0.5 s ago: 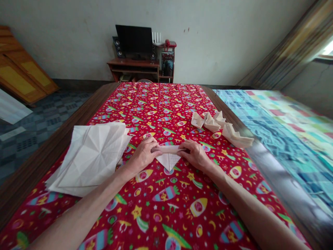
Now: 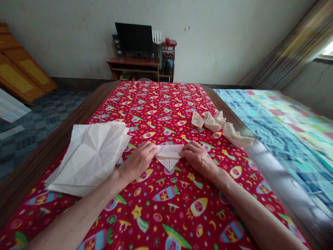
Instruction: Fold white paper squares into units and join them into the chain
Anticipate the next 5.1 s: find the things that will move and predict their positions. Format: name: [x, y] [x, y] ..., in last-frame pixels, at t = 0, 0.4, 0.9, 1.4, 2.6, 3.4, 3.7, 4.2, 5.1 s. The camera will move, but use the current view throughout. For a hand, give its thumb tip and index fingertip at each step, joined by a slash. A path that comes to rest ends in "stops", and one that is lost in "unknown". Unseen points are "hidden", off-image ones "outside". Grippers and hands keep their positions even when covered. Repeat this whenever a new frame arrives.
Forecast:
left hand: [155, 154]/[157, 158] [149, 162]/[158, 159] [174, 174]/[179, 158] [160, 172]/[166, 158] [160, 155]/[157, 155] [160, 157]/[162, 158] [157, 160]/[159, 161] [156, 152]/[154, 157] [158, 150]/[159, 147]
right hand: [183, 154]/[179, 157] [184, 159]/[179, 158] [183, 166]/[177, 154] [181, 169]/[178, 158] [180, 155]/[178, 142] [182, 160]/[182, 162] [185, 161]/[182, 164] [186, 157]/[188, 164] [184, 154]/[186, 159]

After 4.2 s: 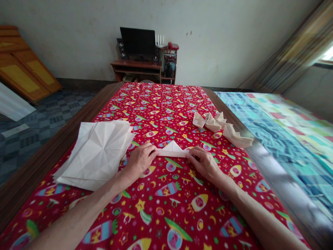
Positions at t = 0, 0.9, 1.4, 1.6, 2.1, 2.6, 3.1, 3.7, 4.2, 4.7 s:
white folded paper: [172, 150] [173, 149] [173, 148] [173, 147] [173, 147] [172, 149] [171, 149] [170, 148] [169, 148] [169, 143]
left hand: [158, 150]/[156, 154] [161, 148]/[161, 145] [179, 170]/[182, 155] [179, 170]/[183, 156] [177, 171]/[180, 156] [161, 165]/[165, 153] [155, 152]/[162, 148] [154, 153]/[161, 148] [155, 153]/[161, 147] [163, 152]/[160, 137]
right hand: [188, 155]/[189, 162] [186, 152]/[187, 157] [186, 152]/[186, 152] [187, 157]/[180, 144] [179, 174]/[177, 154] [184, 170]/[179, 156] [177, 154]/[177, 153] [174, 155]/[174, 153] [177, 153]/[172, 150] [176, 148]/[173, 146]

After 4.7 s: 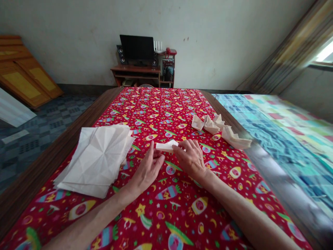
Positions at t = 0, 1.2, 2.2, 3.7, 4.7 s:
white folded paper: [169, 147] [170, 159] [171, 163] stops
left hand: [163, 155]/[159, 140] [165, 153]/[170, 151] [161, 159]/[174, 152] [166, 165]/[168, 166] [166, 157]/[161, 159]
right hand: [175, 151]/[173, 149] [176, 155]/[176, 154] [180, 160]/[173, 154] [181, 166]/[178, 166] [179, 158]/[183, 163]

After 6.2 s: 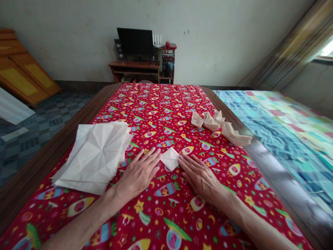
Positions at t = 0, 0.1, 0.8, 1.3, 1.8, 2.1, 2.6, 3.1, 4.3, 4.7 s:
white folded paper: [170, 159] [170, 159] [169, 156] [170, 151] [172, 159] [172, 159] [172, 160] [173, 159] [170, 154] [170, 154]
left hand: [158, 166]/[164, 155] [158, 162]/[162, 155] [167, 148]/[164, 158] [168, 151]/[168, 148] [166, 155]/[163, 158] [166, 159]/[168, 160] [160, 170]/[173, 171] [165, 165]/[171, 160] [164, 157]/[162, 161] [163, 156]/[162, 158]
right hand: [184, 174]/[177, 161] [184, 173]/[176, 161] [169, 159]/[170, 158] [175, 147]/[178, 153] [178, 152]/[181, 160] [178, 154]/[181, 155] [183, 158]/[179, 159] [180, 167]/[176, 162] [178, 155]/[179, 159] [177, 155]/[181, 158]

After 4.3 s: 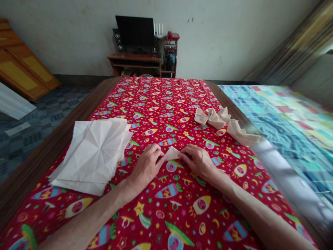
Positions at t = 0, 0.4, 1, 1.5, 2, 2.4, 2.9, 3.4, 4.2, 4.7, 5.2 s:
left hand: [165, 156]/[164, 160] [165, 155]/[164, 157] [158, 163]/[176, 153] [157, 164]/[176, 155] [159, 159]/[172, 151] [166, 159]/[172, 152] [167, 156]/[172, 151] [172, 156]/[167, 138] [168, 155]/[172, 137] [168, 154]/[168, 155] [170, 159]/[176, 155]
right hand: [181, 154]/[182, 158] [179, 154]/[183, 157] [181, 155]/[180, 159] [184, 155]/[182, 159] [177, 159]/[175, 157] [177, 157]/[175, 157] [177, 157]/[175, 155] [177, 157]/[174, 154] [174, 156]/[174, 154] [178, 157]/[174, 154] [180, 158]/[177, 158]

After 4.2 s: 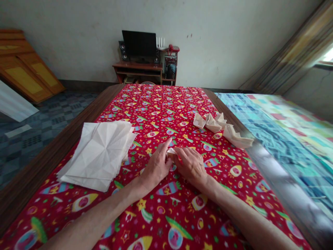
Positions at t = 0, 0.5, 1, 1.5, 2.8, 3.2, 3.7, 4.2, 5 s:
white folded paper: [171, 152] [173, 157] [174, 159] [175, 157] [177, 160] stops
left hand: [169, 156]/[172, 138] [169, 154]/[169, 155] [171, 160]/[176, 156] [170, 158]/[174, 158] [172, 162]/[181, 156] [172, 164]/[177, 160] [164, 165]/[177, 156] [168, 161]/[178, 152] [162, 169]/[173, 162]
right hand: [175, 156]/[174, 155] [178, 158]/[174, 155] [180, 159]/[177, 159] [179, 157]/[179, 158] [185, 163]/[181, 161] [185, 164]/[182, 161] [187, 164]/[183, 162] [186, 162]/[177, 154] [192, 168]/[183, 160]

